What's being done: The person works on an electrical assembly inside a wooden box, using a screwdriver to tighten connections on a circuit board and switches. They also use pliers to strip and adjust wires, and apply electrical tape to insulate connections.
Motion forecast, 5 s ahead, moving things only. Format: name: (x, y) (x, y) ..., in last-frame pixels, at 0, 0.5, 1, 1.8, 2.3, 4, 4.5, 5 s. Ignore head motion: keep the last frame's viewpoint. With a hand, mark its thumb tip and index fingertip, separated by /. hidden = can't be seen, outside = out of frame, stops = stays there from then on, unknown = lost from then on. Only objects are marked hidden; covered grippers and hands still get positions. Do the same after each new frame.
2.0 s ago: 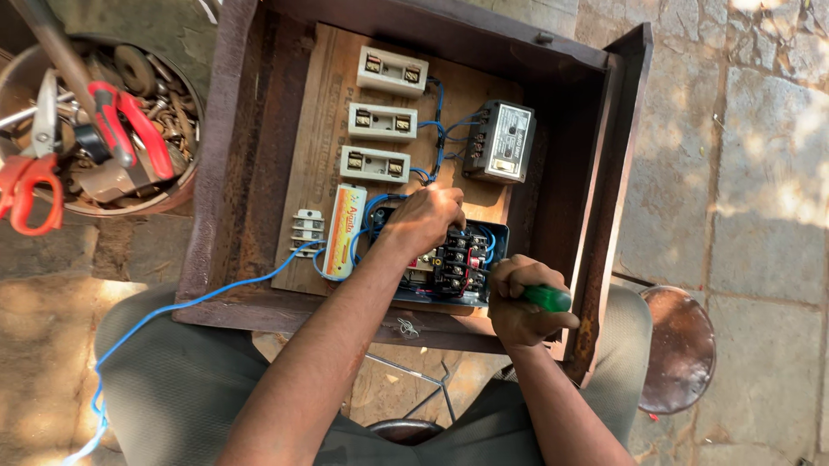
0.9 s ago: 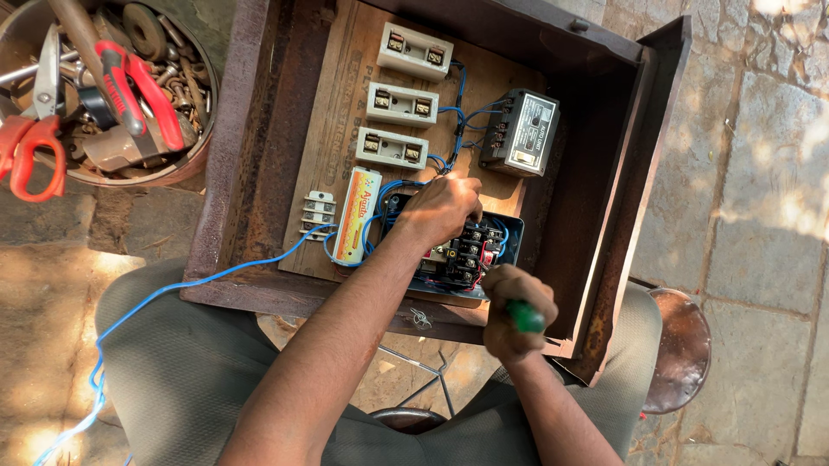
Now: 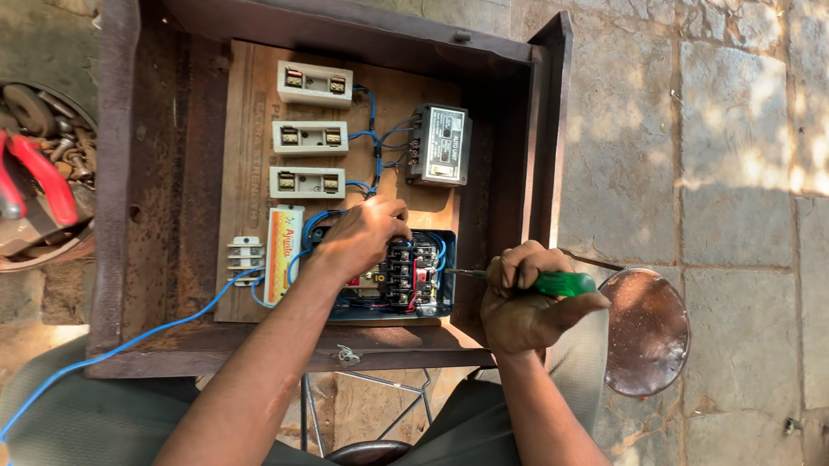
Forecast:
green-handled screwdriver: (534, 281) (563, 276) (463, 426) (451, 443) (438, 462) hidden hidden hidden
long blue wire: (149, 334) (149, 334) (132, 307) (236, 230) (235, 228) hidden hidden hidden
round metal disc with center hole: hidden hidden hidden (641, 335) (641, 335) (577, 381) (685, 445) (714, 414)
left hand: (387, 233)/(405, 237) (303, 218)/(301, 204) (285, 254)/(275, 232) (223, 224)/(227, 215) (220, 230)/(221, 208) unknown
right hand: (611, 310)/(523, 286) (658, 317)/(571, 278) (464, 420)/(482, 408) outside/(442, 445) (452, 460)/(457, 447) outside/(680, 462) outside outside/(747, 456)

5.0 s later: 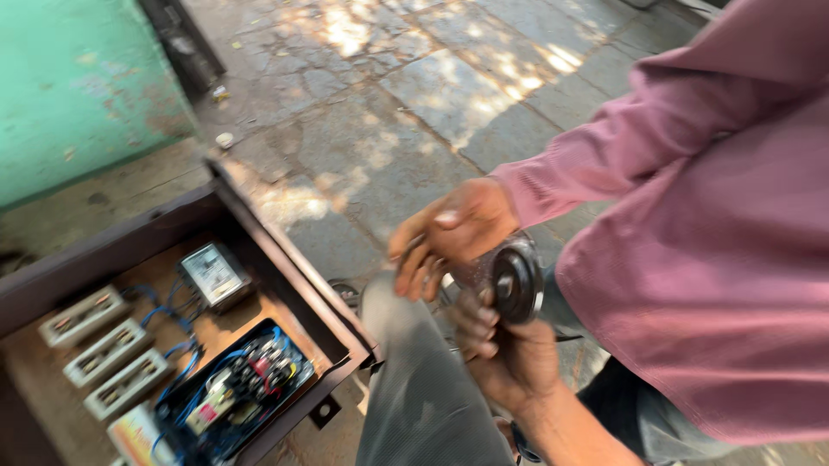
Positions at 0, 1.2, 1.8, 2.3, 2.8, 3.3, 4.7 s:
right hand: (510, 301)/(491, 303) (359, 375)/(358, 371) (241, 431)/(237, 415) (238, 421)/(243, 407) (229, 422)/(237, 410) (245, 417)/(235, 409) (242, 422)/(241, 406)

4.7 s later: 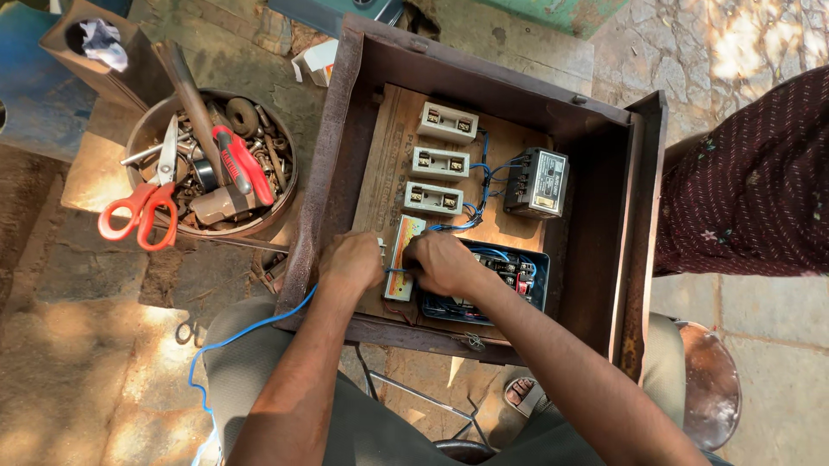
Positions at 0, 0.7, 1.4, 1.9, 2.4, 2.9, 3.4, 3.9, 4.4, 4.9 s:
long blue wire: (298, 308) (295, 310) (293, 309) (279, 317) (287, 289) (287, 286) (308, 284) (304, 285) (295, 289) (294, 282)
left hand: (366, 261)/(369, 255) (374, 255)/(375, 246) (380, 256)/(378, 243) (358, 275)/(355, 264) (374, 251)/(374, 253) (360, 270)/(360, 264) (395, 282)/(401, 276) (396, 278)/(406, 270) (398, 266)/(428, 262) (418, 260)/(424, 262)
right hand: (412, 276)/(418, 264) (407, 269)/(414, 262) (424, 273)/(422, 269) (424, 270)/(413, 258) (408, 269)/(397, 262) (433, 237)/(422, 228) (461, 248)/(451, 238) (526, 266)/(504, 254) (495, 278)/(464, 263) (473, 255)/(477, 261)

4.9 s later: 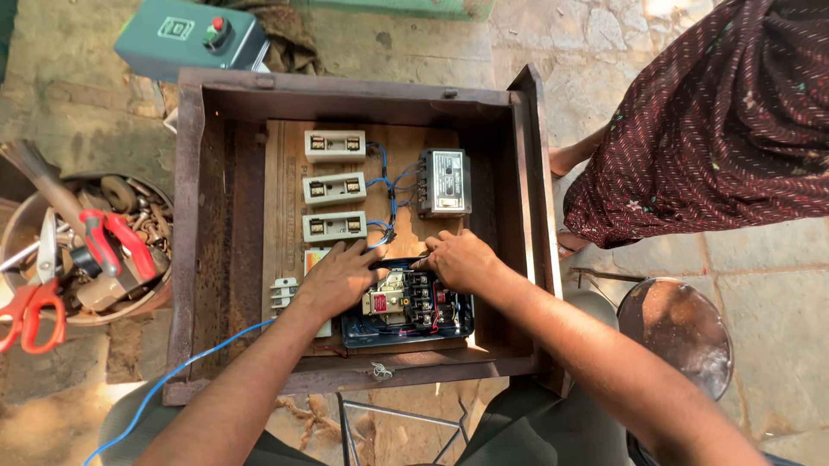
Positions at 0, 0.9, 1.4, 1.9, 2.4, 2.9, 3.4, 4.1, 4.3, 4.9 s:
left hand: (370, 279)/(379, 279) (365, 277)/(373, 257) (364, 280)/(365, 280) (363, 280)/(362, 281) (360, 284)/(358, 283) (347, 276)/(354, 279) (348, 268)/(360, 250) (377, 275)/(369, 261) (365, 274)/(369, 264) (370, 262)/(366, 246)
right hand: (428, 260)/(435, 264) (436, 262)/(439, 249) (432, 261)/(433, 249) (420, 260)/(422, 241) (428, 254)/(428, 240) (423, 251)/(424, 246) (422, 259)/(423, 244) (459, 267)/(445, 257) (454, 258)/(448, 260) (481, 295)/(458, 272)

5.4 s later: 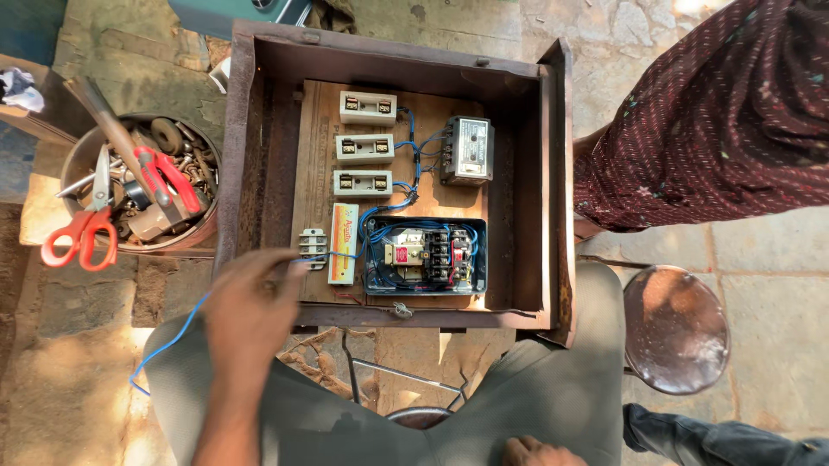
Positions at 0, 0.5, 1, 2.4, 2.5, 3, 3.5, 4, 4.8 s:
green-handled screwdriver: hidden hidden (520, 209) (485, 280) (482, 283) (461, 291) (460, 279) (467, 270) (459, 276)
left hand: (306, 264)/(292, 248) (431, 235)/(441, 228) (409, 246)/(434, 241) (423, 252)/(441, 248) (425, 254)/(443, 248) (423, 255)/(446, 248) (418, 255)/(441, 251) (422, 246)/(442, 242) (435, 247)/(432, 244)
right hand: (505, 455)/(507, 445) (573, 439)/(556, 405) (551, 197)/(556, 177) (552, 325)/(517, 323) (530, 331)/(505, 330) (459, 342)/(461, 347) (484, 297)/(471, 324) (512, 251)/(495, 289) (503, 279)/(487, 310)

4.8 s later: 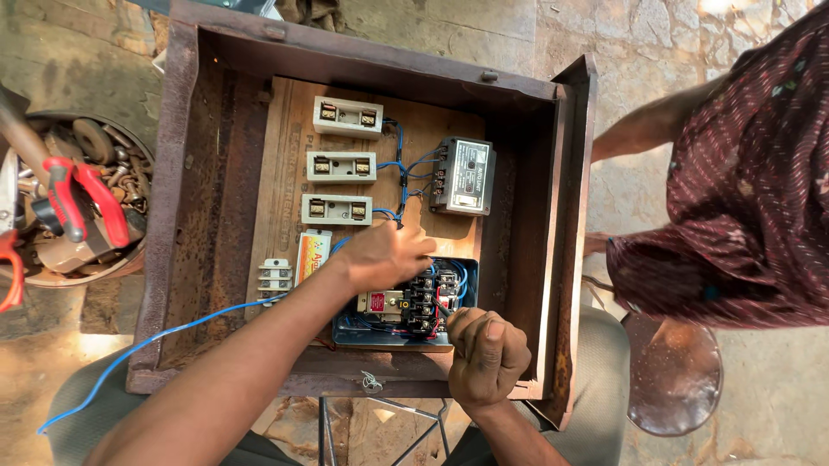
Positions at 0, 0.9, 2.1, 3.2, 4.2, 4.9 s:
green-handled screwdriver: (447, 315) (440, 319) (511, 313) hidden hidden hidden
long blue wire: (210, 316) (210, 316) (210, 316) (154, 338) (184, 338) (166, 368)
left hand: (423, 264)/(420, 259) (431, 260)/(425, 264) (401, 257)/(396, 242) (281, 250)/(282, 244) (288, 261)/(302, 253) (302, 265)/(293, 247)
right hand: (497, 328)/(475, 354) (483, 337)/(462, 366) (637, 328)/(581, 345) (500, 398)/(507, 417) (499, 421)/(508, 434) (342, 265)/(329, 253)

